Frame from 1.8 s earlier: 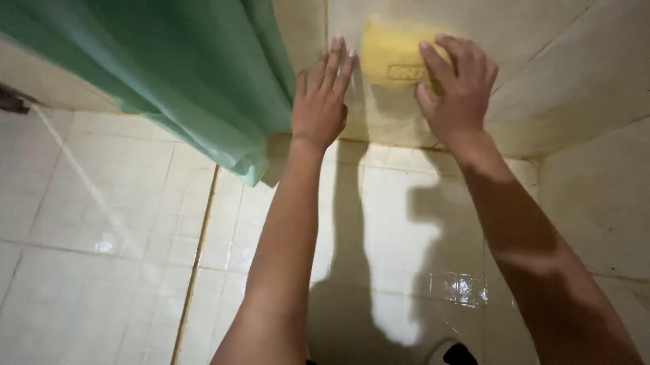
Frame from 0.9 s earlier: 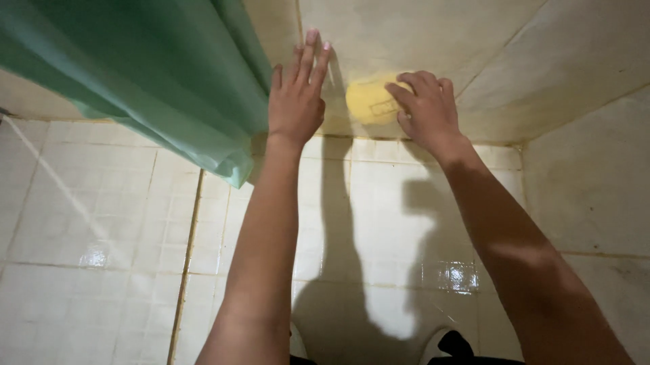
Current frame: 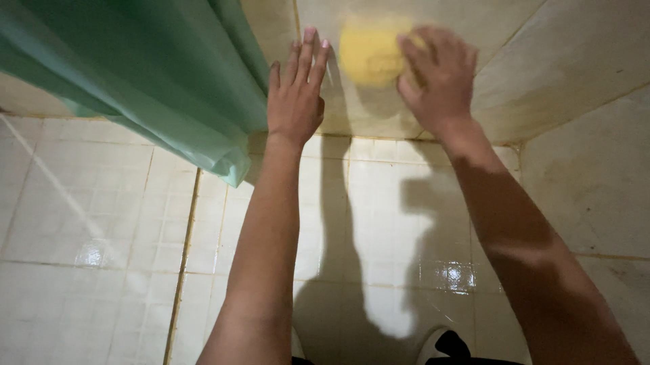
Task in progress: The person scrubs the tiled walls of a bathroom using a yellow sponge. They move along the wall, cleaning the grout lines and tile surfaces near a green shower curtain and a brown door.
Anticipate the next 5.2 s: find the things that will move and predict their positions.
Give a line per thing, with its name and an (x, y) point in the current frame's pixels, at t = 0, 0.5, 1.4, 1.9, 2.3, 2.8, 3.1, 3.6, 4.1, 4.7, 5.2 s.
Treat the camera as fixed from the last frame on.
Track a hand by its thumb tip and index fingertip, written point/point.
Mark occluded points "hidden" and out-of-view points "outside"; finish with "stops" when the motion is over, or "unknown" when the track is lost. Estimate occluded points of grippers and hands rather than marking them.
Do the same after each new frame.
yellow sponge: (384, 53) (376, 68) (368, 65) (371, 54) (379, 47) (379, 63) (374, 71) (379, 119) (344, 104) (388, 126) (387, 5)
left hand: (305, 93)/(322, 41) (304, 93)/(322, 41) (305, 93)/(321, 40) (306, 94)/(321, 41) (305, 94)/(323, 41) (303, 94)/(319, 44) (300, 95)/(318, 45) (292, 95)/(311, 44) (287, 99)/(292, 46) (287, 107)/(288, 50) (286, 100)/(290, 45)
right hand: (404, 81)/(394, 50) (400, 91)/(386, 68) (389, 86)/(380, 55) (394, 82)/(387, 48) (399, 75)/(393, 43) (404, 82)/(393, 58) (398, 89)/(389, 58) (400, 127)/(384, 103) (362, 114)/(350, 90) (406, 125)/(391, 109) (414, 49)/(411, 1)

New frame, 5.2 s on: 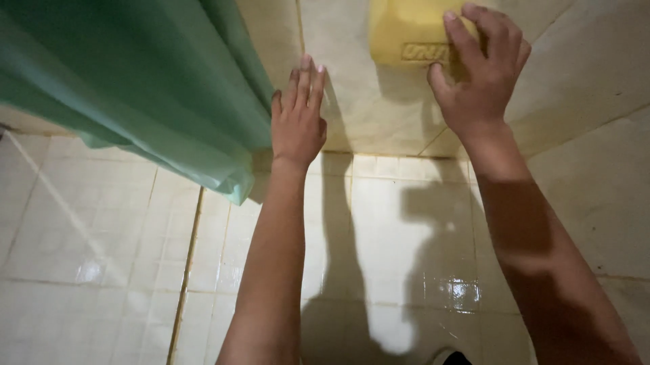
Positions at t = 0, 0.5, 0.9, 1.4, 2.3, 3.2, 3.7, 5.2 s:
yellow sponge: (422, 29) (392, 115) (375, 100) (380, 81) outside outside outside hidden
left hand: (312, 119)/(320, 67) (316, 117)/(318, 64) (335, 119)/(340, 64) (360, 120)/(353, 73) (368, 17)/outside outside outside unknown
right hand: (447, 71)/(450, 26) (410, 121)/(401, 101) (394, 117)/(384, 96) (396, 99)/(388, 74) (416, 12)/outside (383, 20)/outside outside unknown

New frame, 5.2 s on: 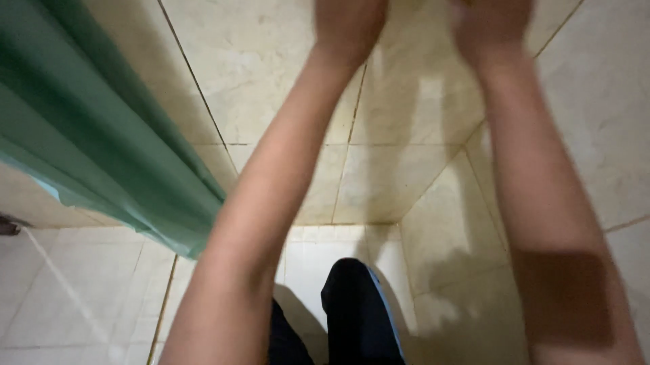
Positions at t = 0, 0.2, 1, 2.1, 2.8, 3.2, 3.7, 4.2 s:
yellow sponge: hidden outside (394, 78) outside (501, 54) (473, 115) (451, 131) (454, 45)

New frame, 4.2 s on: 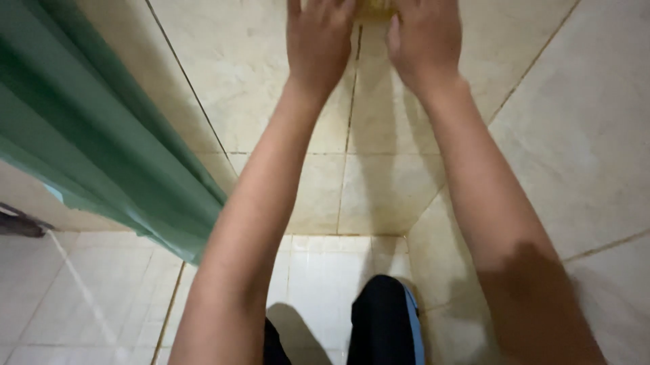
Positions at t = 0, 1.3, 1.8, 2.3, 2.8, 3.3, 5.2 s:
yellow sponge: (376, 7) (390, 32) (358, 106) (374, 61) (366, 46) (359, 73) (384, 9)
left hand: (338, 18)/outside (366, 38)/(388, 19) (331, 114)/(357, 90) (335, 76)/(357, 45) unknown
right hand: (396, 24)/(396, 8) (414, 37)/(395, 24) (380, 121)/(369, 93) (402, 88)/(395, 52) (391, 60)/(383, 41) (381, 92)/(372, 71) (413, 22)/(404, 4)

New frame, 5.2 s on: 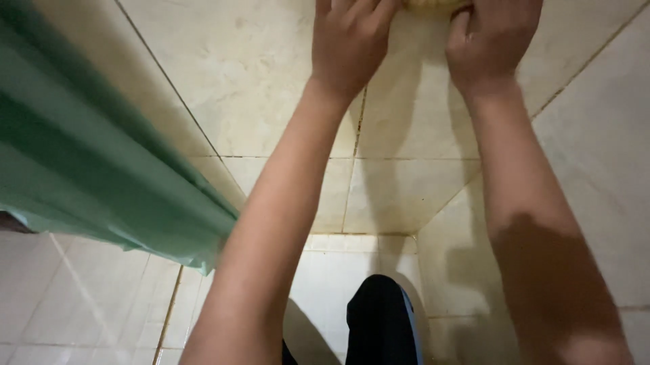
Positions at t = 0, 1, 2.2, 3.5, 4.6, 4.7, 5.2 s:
yellow sponge: (432, 4) (412, 88) (502, 4) outside (248, 99) (254, 103) outside
left hand: (380, 7)/outside (376, 98)/(394, 75) (458, 14)/outside outside (237, 114)/(231, 92) (241, 122)/(238, 102) outside
right hand: (467, 21)/outside (446, 107)/(428, 73) (518, 45)/outside outside (278, 110)/(256, 90) (285, 117)/(260, 96) outside

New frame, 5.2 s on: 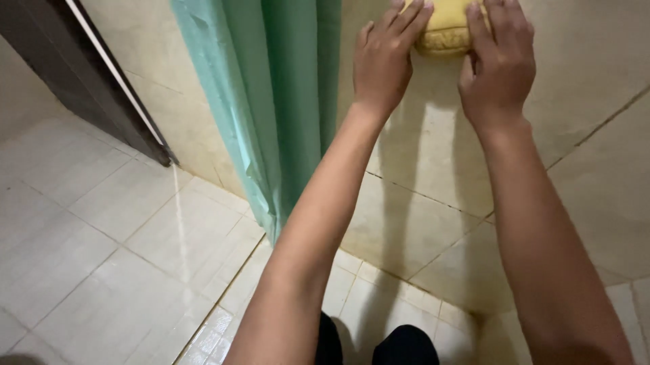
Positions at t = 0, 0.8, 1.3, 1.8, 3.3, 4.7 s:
yellow sponge: (446, 24) (408, 84) (401, 131) (558, 51) (522, 158) outside
left hand: (399, 43)/(429, 9) (373, 94)/(388, 70) (381, 145)/(386, 123) (480, 66)/(527, 31) (476, 168)/(499, 147) outside
right hand: (480, 57)/(466, 21) (430, 104)/(417, 78) (421, 150)/(407, 128) (591, 75)/(587, 52) (542, 177)/(542, 151) outside

